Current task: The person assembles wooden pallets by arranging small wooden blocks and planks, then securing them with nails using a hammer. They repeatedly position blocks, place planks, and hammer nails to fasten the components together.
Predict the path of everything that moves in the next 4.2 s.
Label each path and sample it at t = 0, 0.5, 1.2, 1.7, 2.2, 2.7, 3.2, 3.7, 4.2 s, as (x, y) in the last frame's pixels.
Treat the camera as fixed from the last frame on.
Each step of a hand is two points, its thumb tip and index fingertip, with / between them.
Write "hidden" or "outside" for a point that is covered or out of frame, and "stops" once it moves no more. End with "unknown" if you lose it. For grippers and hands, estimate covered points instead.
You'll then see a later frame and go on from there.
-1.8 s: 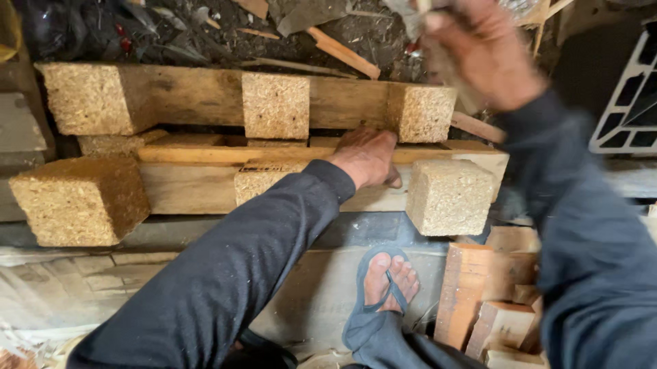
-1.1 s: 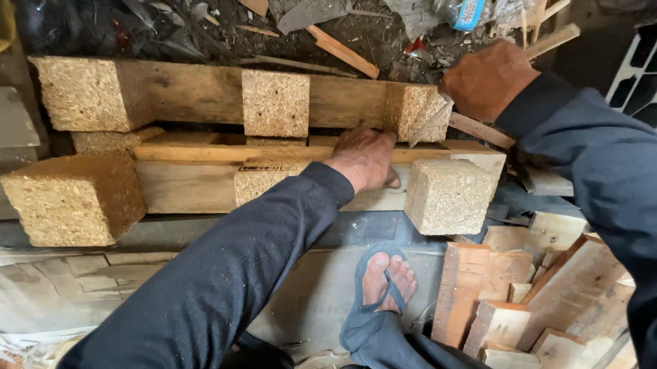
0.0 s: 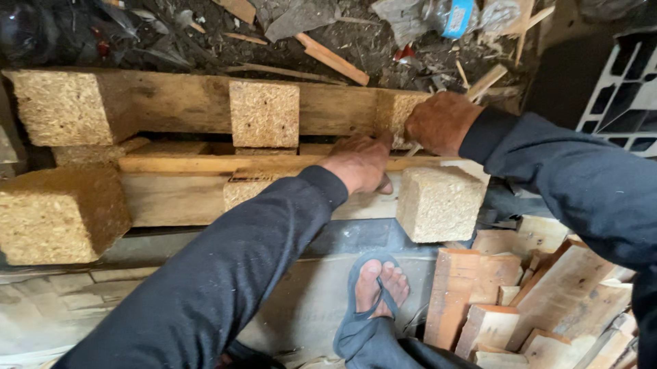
thin wooden stick: (457, 109) (440, 147) hidden hidden hidden hidden hidden hidden hidden
left hand: (390, 191)/(384, 147) (389, 188)/(381, 145) (404, 153)/(412, 136) outside outside outside unknown
right hand: (418, 138)/(423, 134) (435, 154)/(416, 148) (535, 73)/(534, 53) outside (30, 316)/(52, 271) outside unknown

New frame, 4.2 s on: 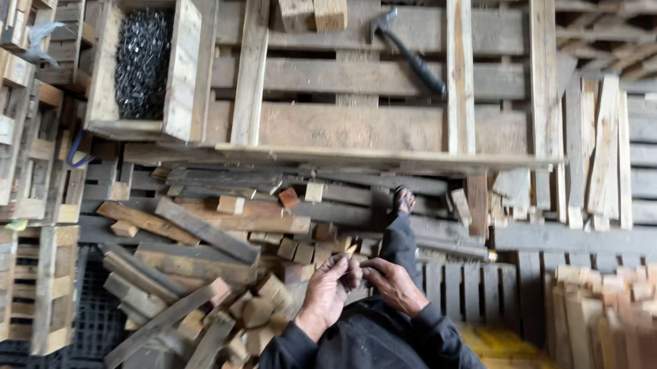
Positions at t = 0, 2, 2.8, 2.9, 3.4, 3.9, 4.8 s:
chipboard block: hidden (402, 98) (414, 110) (420, 114) (416, 139) (416, 136) (431, 152)
chipboard block: hidden outside (366, 93) (366, 92) (365, 96) (368, 88) (363, 92)
left hand: (341, 260)/(348, 259) (308, 33)/outside (353, 129)/(360, 82) (356, 131)/(360, 81) (356, 134)/(358, 82) (361, 124)/(363, 70) (353, 126)/(356, 78)
right hand: (367, 269)/(364, 265) (394, 119)/(416, 76) (402, 132)/(430, 83) (407, 137)/(433, 88) (405, 160)/(419, 125) (405, 143)/(440, 112) (413, 163)/(458, 136)

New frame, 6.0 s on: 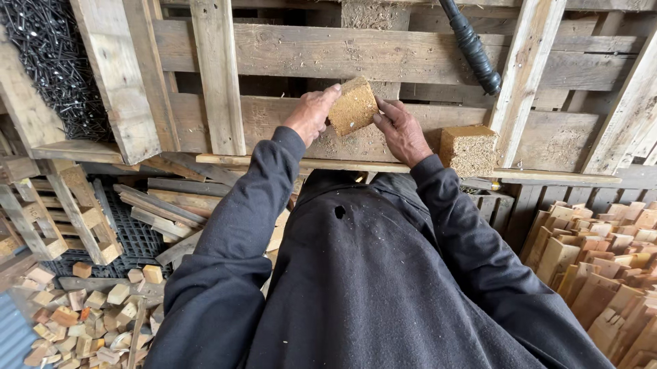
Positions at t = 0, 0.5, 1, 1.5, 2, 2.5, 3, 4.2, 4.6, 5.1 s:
chipboard block: (351, 107) (367, 147) (321, 145) (315, 139) stops
chipboard block: outside outside outside outside outside outside (394, 35) (561, 155) (573, 142) (583, 144)
left hand: (339, 83)/(330, 101) (356, 155)/(345, 127) (308, 157)/(302, 126) (287, 97)/(268, 79) outside (286, 56)/(271, 50) (368, 67)/(337, 27) (453, 182)/(470, 127) (483, 166)/(477, 110) (412, 42)/(403, 51)
right hand: (369, 111)/(370, 89) (396, 165)/(389, 147) (353, 178)/(343, 160) (364, 148)/(357, 133) (349, 6)/outside outside (416, 55)/(402, 3) (552, 186)/(558, 132) (531, 182)/(558, 124) (447, 101)/(441, 75)

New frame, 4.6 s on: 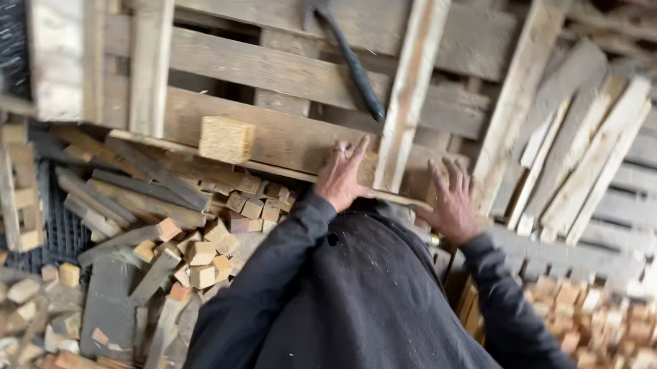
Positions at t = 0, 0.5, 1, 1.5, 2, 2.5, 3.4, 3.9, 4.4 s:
chipboard block: (443, 182) (451, 186) (451, 186) (451, 186) (451, 186) (451, 186) (465, 191) (453, 201) (445, 191)
grey wooden plank: outside outside outside outside (305, 93) (308, 145) (335, 160) (344, 184) (364, 190)
left hand: (370, 190)/(361, 137) (314, 74)/(309, 81) (324, 51)/(317, 57) (323, 49)/(316, 53) (273, 73)/(283, 78) (245, 131)/(273, 133) (340, 198)/(344, 145) (323, 208)/(332, 158) (352, 223)/(365, 164)
right hand: (411, 213)/(429, 164) (329, 121)/(325, 99) outside outside (402, 198)/(397, 199) (446, 204)/(452, 199) (442, 189)/(454, 187) (444, 224)/(448, 218) (450, 230)/(453, 220)

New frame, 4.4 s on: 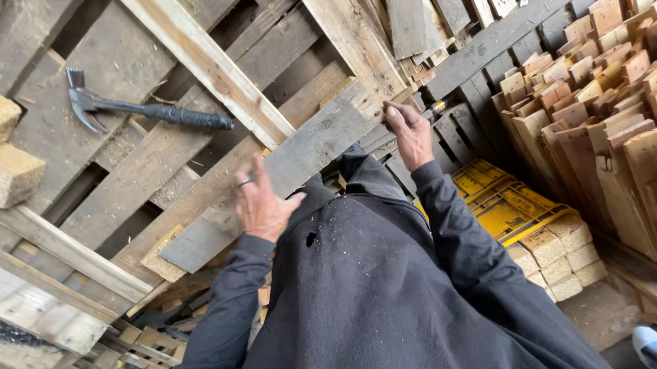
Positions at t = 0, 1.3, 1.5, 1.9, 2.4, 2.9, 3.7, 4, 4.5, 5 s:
grey wooden plank: (272, 174) (273, 180) (260, 182) (260, 182) (260, 182) (260, 182) (262, 179) (259, 180) (257, 184) (256, 186)
claw hammer: (142, 110) (142, 110) (142, 110) (142, 110) (133, 97) (323, 149) (396, 170) (391, 164) (413, 152) (422, 143)
handful of nails: hidden hidden hidden (221, 147) (185, 184) (255, 172) (351, 111) (361, 106) (302, 101) (303, 96)
left hand: (306, 196)/(255, 149) (362, 148)/(323, 98) (291, 113)/(290, 114) (209, 143)/(213, 129) (162, 171)/(181, 174) (261, 178)/(269, 170) (358, 114)/(356, 105) (361, 113)/(362, 105) (322, 97)/(326, 86) (324, 89)/(319, 64)
right hand: (386, 111)/(383, 98) (344, 146)/(381, 98) (392, 124)/(419, 90) (228, 100)/(219, 84) (187, 113)/(182, 88) (320, 200)/(327, 199) (391, 211)/(388, 208) (394, 202)/(395, 206) (411, 183)/(410, 191) (424, 174)/(418, 190)

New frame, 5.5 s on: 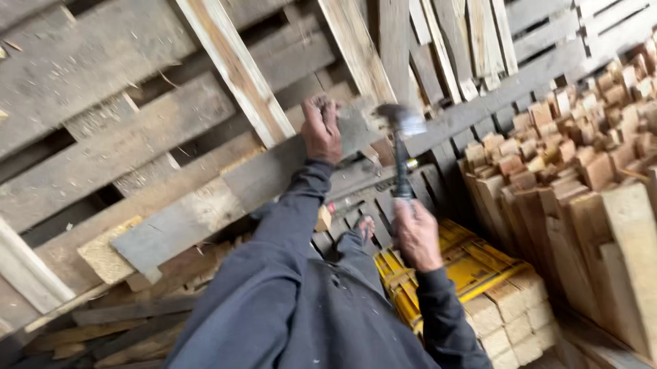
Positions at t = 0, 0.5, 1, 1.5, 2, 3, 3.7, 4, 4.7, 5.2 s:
grey wooden plank: (246, 187) (245, 181) (242, 180) (245, 188) (250, 186) (254, 186) (270, 173) (293, 140) stops
claw hammer: (400, 162) (392, 168) (391, 182) (398, 172) (526, 169) (628, 227) (378, 158) (316, 175) (171, 78) outside
handful of nails: (320, 105) (325, 115) (328, 116) (353, 117) hidden hidden hidden hidden hidden hidden
left hand: (328, 103)/(326, 101) (342, 111)/(338, 108) (345, 116)/(336, 109) (355, 120)/(354, 112) (335, 111)/(330, 70) (325, 109)/(312, 64) (331, 94)/(312, 46) (275, 157)/(255, 138) outside outside
right hand: (399, 201)/(398, 211) (386, 209)/(386, 221) (382, 217)/(378, 227) (387, 215)/(385, 223) (446, 234)/(427, 210) (595, 229)/(557, 222) (387, 193)/(387, 208) (346, 200)/(350, 204) (229, 88)/(226, 61) outside

